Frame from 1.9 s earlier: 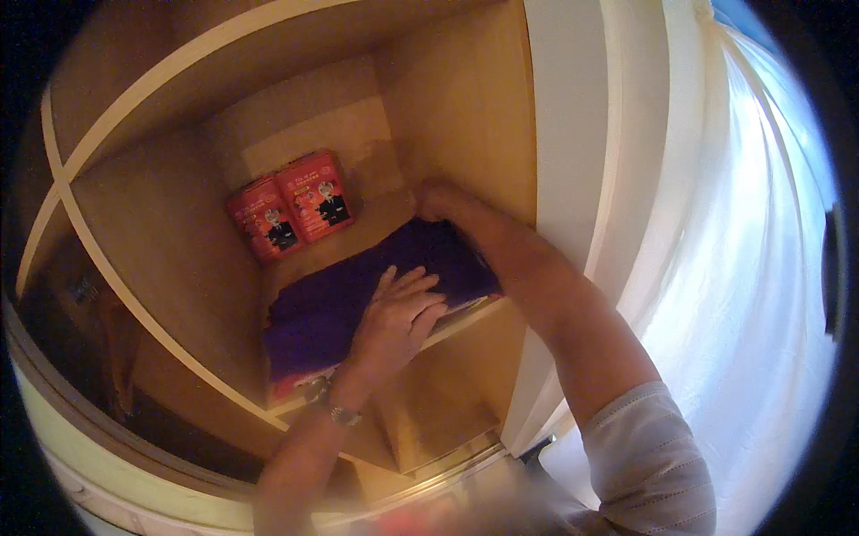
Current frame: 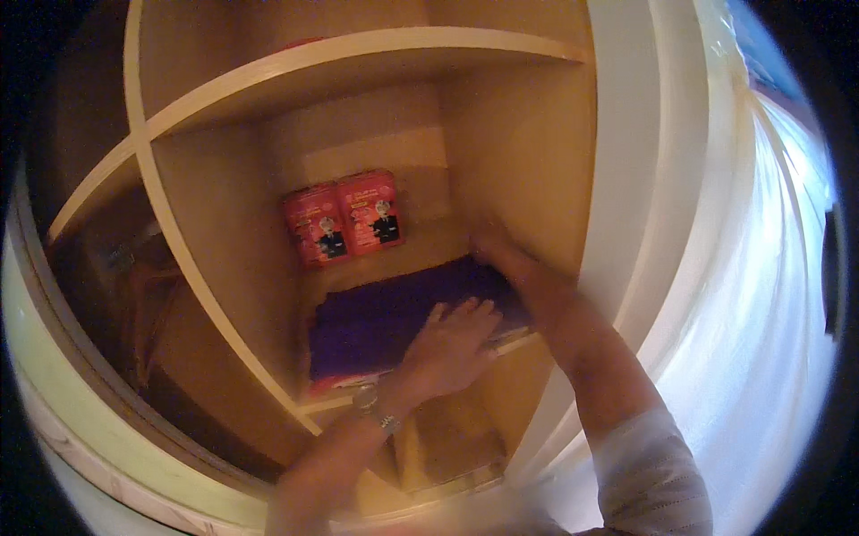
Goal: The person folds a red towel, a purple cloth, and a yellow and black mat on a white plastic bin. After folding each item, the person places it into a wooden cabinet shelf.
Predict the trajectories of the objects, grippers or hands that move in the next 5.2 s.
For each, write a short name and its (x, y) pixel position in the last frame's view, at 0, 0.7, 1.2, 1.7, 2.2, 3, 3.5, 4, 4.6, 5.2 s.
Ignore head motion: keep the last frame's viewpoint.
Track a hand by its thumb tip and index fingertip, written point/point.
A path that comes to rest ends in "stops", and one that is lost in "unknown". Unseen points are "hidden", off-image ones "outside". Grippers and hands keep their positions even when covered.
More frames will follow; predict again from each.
purple cloth: (403, 315) (402, 317) (410, 319) (417, 312) (422, 313) (419, 310) (402, 315) (404, 314) (410, 311) (402, 309)
left hand: (491, 353)/(493, 315) (486, 356)/(481, 314) (433, 368)/(424, 322) stops
right hand: (466, 232)/(463, 214) (421, 265)/(432, 269) (412, 272)/(417, 261) (482, 301)/(483, 277) (478, 358)/(466, 327) (484, 342)/(471, 311) (420, 297)/(421, 284) (382, 273)/(393, 270) (363, 280)/(375, 266) (353, 279)/(357, 268)

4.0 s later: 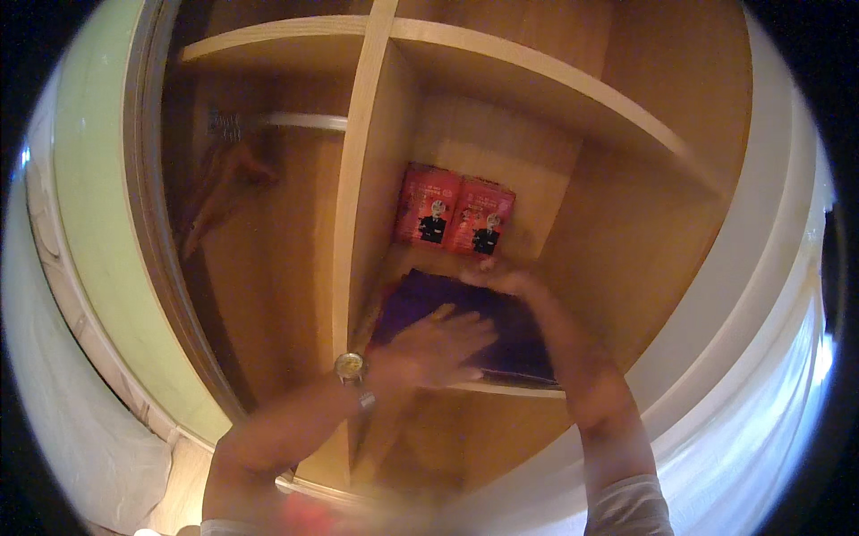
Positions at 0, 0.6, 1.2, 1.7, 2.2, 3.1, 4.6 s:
purple cloth: (463, 326) (461, 325) (456, 319) (460, 319) (465, 319) (497, 329) (493, 330)
right hand: (461, 279)/(466, 281) (437, 276)/(450, 269) (431, 270)/(435, 262) (423, 269)/(425, 251) (415, 249)/(416, 241) (530, 301)/(538, 299) (519, 352)/(526, 323)

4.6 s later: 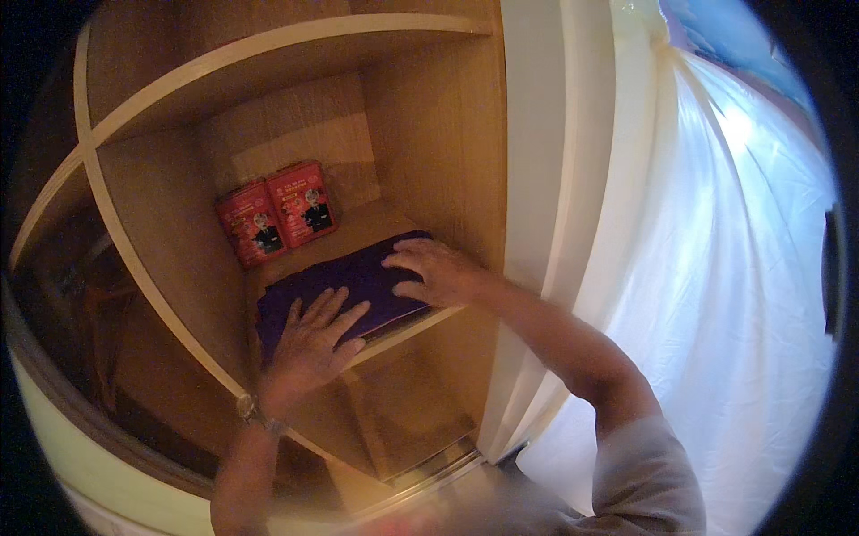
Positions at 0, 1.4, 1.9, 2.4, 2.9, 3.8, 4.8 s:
purple cloth: (349, 292) (334, 315) (334, 315) hidden hidden hidden hidden
left hand: (359, 345)/(361, 305) outside outside outside outside outside unknown
right hand: (397, 291)/(388, 262) (545, 481)/(544, 487) outside outside outside outside unknown

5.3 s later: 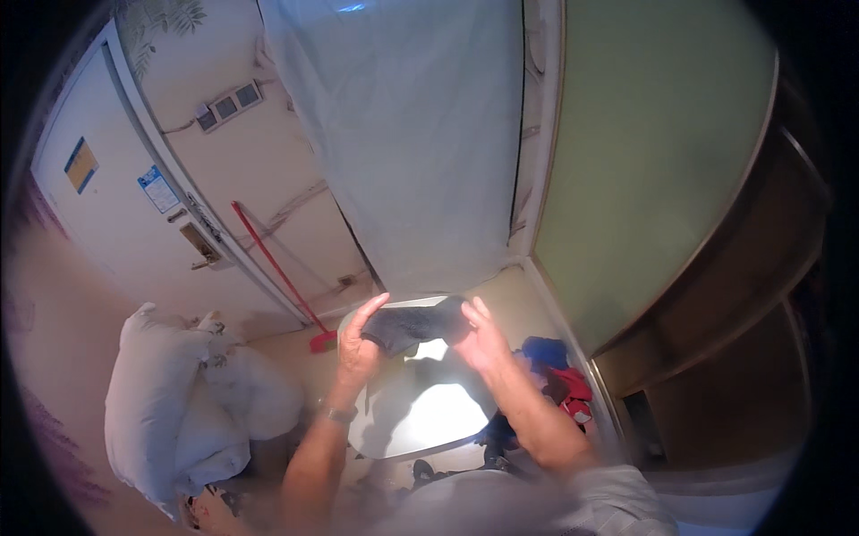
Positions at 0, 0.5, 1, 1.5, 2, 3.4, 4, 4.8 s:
yellow and black mat: (416, 328) (420, 419) (409, 375) (428, 388) (425, 385) (423, 387) (421, 380) (425, 388)
left hand: (377, 330)/(385, 299) (357, 429)/(361, 418) (364, 334)/(370, 335) (392, 439)/(385, 437) (406, 449)/(400, 452) (384, 340)/(385, 346) (367, 421)/(366, 422) (413, 462)/(416, 464)
right hand: (464, 306)/(467, 293) (494, 379)/(485, 369) (448, 309)/(450, 300) (480, 428)/(489, 425) (467, 441)/(473, 443) (434, 323)/(434, 324) (476, 386)/(480, 387) (471, 459)/(476, 459)

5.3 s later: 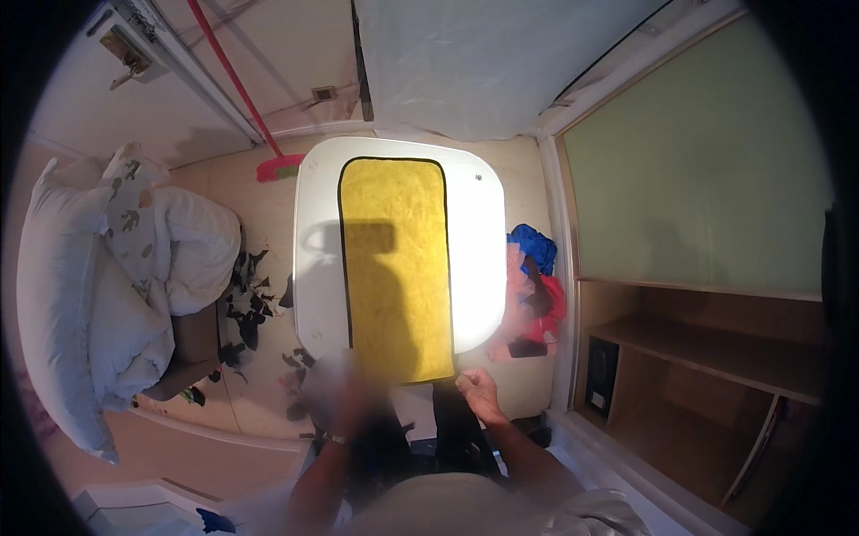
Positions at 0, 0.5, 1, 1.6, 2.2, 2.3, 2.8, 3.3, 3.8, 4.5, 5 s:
yellow and black mat: (397, 271) (397, 262) (398, 248) (399, 247) (397, 244) (397, 243) (397, 243) (397, 242) (395, 240) (397, 244) (396, 255)
left hand: (367, 374)/(370, 377) (362, 347)/(361, 340) (353, 304)/(342, 292) (358, 286)/(350, 282) (355, 290)/(350, 286) (355, 289)/(349, 286) (352, 285)/(346, 282) (349, 281)/(344, 277) (341, 229)/(332, 214) (354, 185)/(341, 179) (345, 222)/(341, 212)
right hand: (460, 378)/(461, 377) (477, 326)/(477, 331) (464, 294)/(469, 289) (454, 281)/(462, 280) (454, 279)/(459, 284) (453, 278)/(458, 281) (453, 273)/(457, 274) (453, 272)/(458, 272) (456, 208)/(462, 204) (432, 184)/(433, 183) (452, 217)/(449, 209)

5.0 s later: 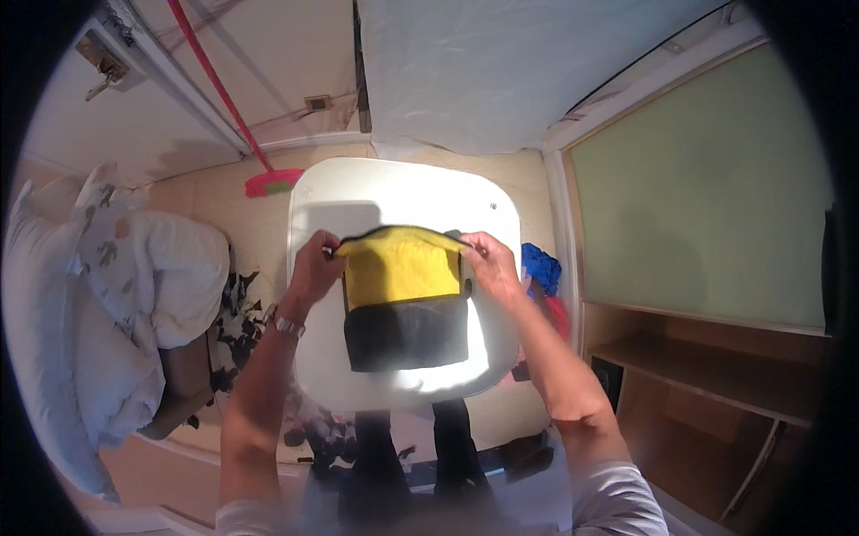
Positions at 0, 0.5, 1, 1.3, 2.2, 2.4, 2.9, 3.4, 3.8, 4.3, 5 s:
yellow and black mat: (404, 297) (406, 317) (406, 318) (406, 322) (407, 317) (407, 317) (407, 317) (407, 317) (401, 314) (406, 315) (410, 304)
left hand: (344, 259)/(340, 247) (349, 349)/(355, 341) (347, 356)/(351, 347) (348, 367)/(352, 357) (394, 343)/(393, 317) (403, 333)/(400, 300) (387, 336)/(374, 305) (395, 373)/(390, 342) (364, 308)/(354, 282) (362, 287)/(356, 278) (362, 355)/(365, 344)
right hand: (466, 254)/(462, 245) (465, 342)/(461, 337) (464, 337)/(465, 341) (459, 350)/(460, 353) (423, 328)/(426, 304) (417, 319)/(422, 288) (416, 313)/(422, 281) (396, 329)/(390, 302) (442, 282)/(438, 259) (455, 282)/(459, 272) (463, 339)/(457, 336)

